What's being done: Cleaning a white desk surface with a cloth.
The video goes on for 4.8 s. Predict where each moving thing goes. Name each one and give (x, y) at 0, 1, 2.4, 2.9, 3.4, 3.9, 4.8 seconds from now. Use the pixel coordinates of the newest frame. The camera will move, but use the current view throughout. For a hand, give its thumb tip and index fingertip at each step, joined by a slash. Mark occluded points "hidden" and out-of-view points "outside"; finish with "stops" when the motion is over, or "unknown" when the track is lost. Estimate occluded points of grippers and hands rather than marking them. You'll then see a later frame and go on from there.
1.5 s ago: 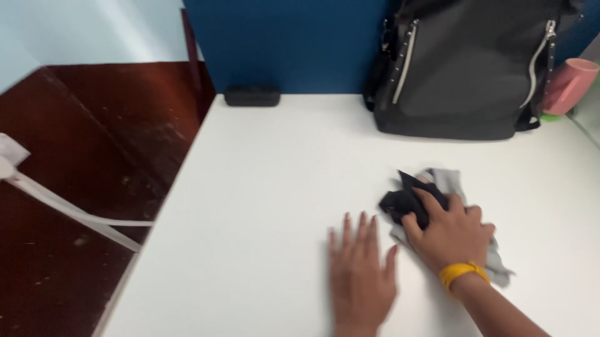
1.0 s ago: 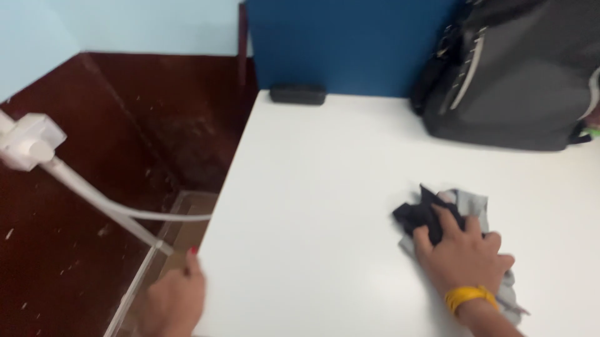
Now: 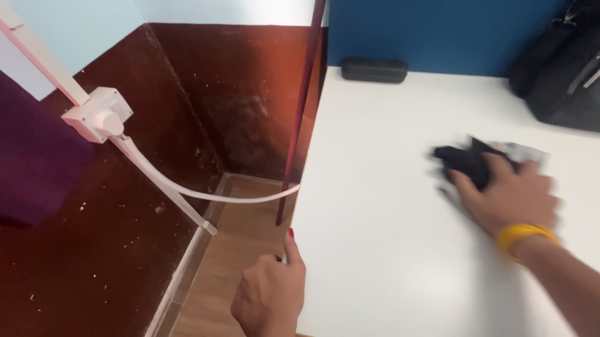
black and grey cloth: (492, 173) (433, 154) (333, 175) (370, 158) (285, 154) (359, 131) (281, 154)
left hand: (286, 235)/(283, 262) (283, 248)/(280, 257) (274, 233)/(258, 238) (284, 178)/(286, 207) (271, 185)/(278, 212) (280, 181)/(284, 210) (285, 187)/(280, 211)
right hand: (457, 177)/(484, 154) (402, 170)/(421, 138) (323, 193)/(324, 166) (345, 165)/(354, 137) (280, 150)/(282, 131) (341, 140)/(347, 122) (280, 158)/(277, 135)

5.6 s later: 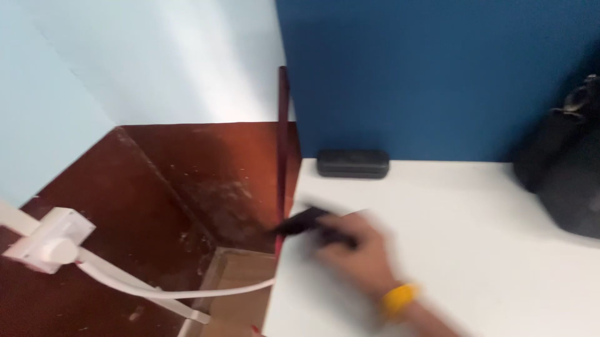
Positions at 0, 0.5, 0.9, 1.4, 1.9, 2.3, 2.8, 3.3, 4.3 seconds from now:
black and grey cloth: (333, 239) (420, 193) (473, 165) (323, 258) (316, 289) (353, 280) (478, 256) (525, 226) (494, 256)

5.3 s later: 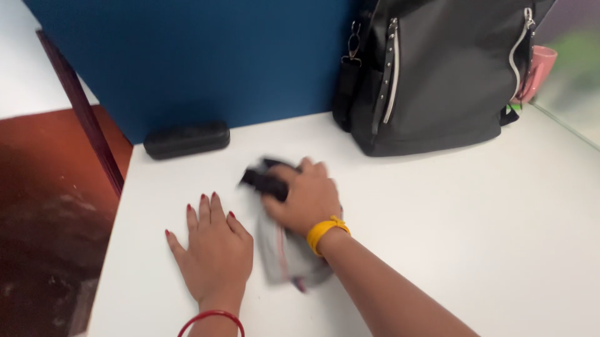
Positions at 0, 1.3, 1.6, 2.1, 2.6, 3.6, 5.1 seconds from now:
black and grey cloth: (291, 215) (170, 254) (131, 284) (132, 267) (287, 221) (241, 244) (209, 269)
left hand: (231, 220)/(215, 198) (91, 274)/(81, 267) (45, 271)/(12, 276) (72, 261)/(44, 259) (130, 251)/(56, 250) (141, 254)/(79, 255) (145, 264)/(112, 287)
right hand: (270, 199)/(276, 173) (143, 253)/(148, 211) (96, 289)/(94, 253) (112, 261)/(118, 240) (271, 223)/(265, 193) (218, 243)/(226, 208) (185, 264)/(195, 228)

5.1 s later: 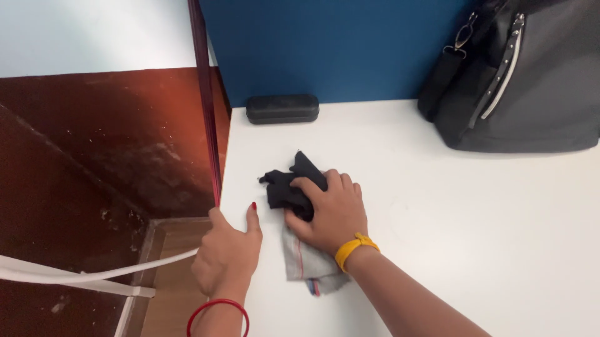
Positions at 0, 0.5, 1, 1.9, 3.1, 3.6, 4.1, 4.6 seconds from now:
black and grey cloth: (308, 222) (308, 212) (343, 201) (342, 197) (314, 254) (359, 249) (314, 269) (439, 222)
left hand: (252, 209)/(222, 224) (253, 207)/(224, 222) (251, 207)/(218, 214) (245, 204)/(214, 215) (251, 220)/(221, 228) (237, 257)/(213, 258) (224, 268)/(196, 268) (219, 267)/(196, 254)
right hand: (290, 214)/(297, 184) (288, 205)/(297, 176) (319, 191)/(332, 163) (319, 186)/(334, 160) (287, 261)/(291, 223) (336, 252)/(341, 213) (292, 295)/(295, 242) (401, 227)/(408, 184)

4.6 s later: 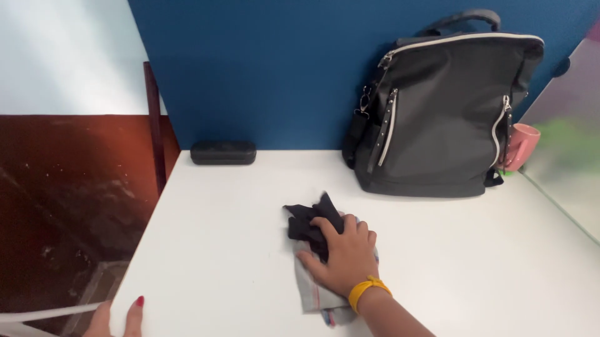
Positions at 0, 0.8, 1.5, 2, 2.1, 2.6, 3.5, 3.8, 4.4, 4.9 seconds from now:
black and grey cloth: (330, 256) (261, 268) (270, 267) (283, 253) (226, 261) (305, 249) (395, 282) (347, 258) (300, 291) (392, 255)
left hand: (142, 303)/(122, 289) (137, 298)/(117, 298) (132, 301)/(110, 305) (125, 298)/(106, 316) (127, 298)/(107, 314) (124, 294)/(95, 301) (117, 333)/(87, 316) outside/(67, 320) (223, 320)/(197, 296) (284, 286)/(256, 258)
right hand: (296, 258)/(309, 222) (241, 263)/(254, 230) (253, 264)/(267, 232) (264, 246)/(288, 222) (208, 257)/(230, 228) (278, 241)/(302, 217) (373, 272)/(394, 246) (328, 250)/(351, 225) (287, 309)/(291, 264) (365, 253)/(383, 225)

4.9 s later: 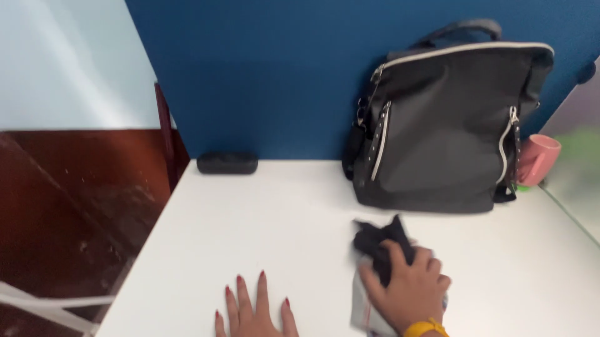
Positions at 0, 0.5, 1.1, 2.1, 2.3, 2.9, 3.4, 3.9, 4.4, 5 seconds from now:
black and grey cloth: (392, 276) (322, 299) (336, 312) (341, 304) (350, 299) (377, 293) (395, 293) (426, 294) (452, 264) (492, 263)
left hand: (283, 300)/(258, 270) (283, 305)/(261, 269) (282, 308)/(261, 278) (281, 306)/(259, 276) (282, 305)/(258, 275) (281, 305)/(257, 275) (281, 306)/(257, 276) (302, 293)/(278, 264) (386, 268)/(365, 234) (380, 271)/(359, 237)
right hand: (363, 272)/(385, 244) (311, 313)/(317, 274) (316, 311)/(324, 276) (312, 297)/(318, 269) (321, 285)/(332, 271) (347, 283)/(358, 266) (364, 283)/(378, 269) (399, 283)/(398, 260) (428, 246)/(431, 233) (478, 253)/(477, 238)

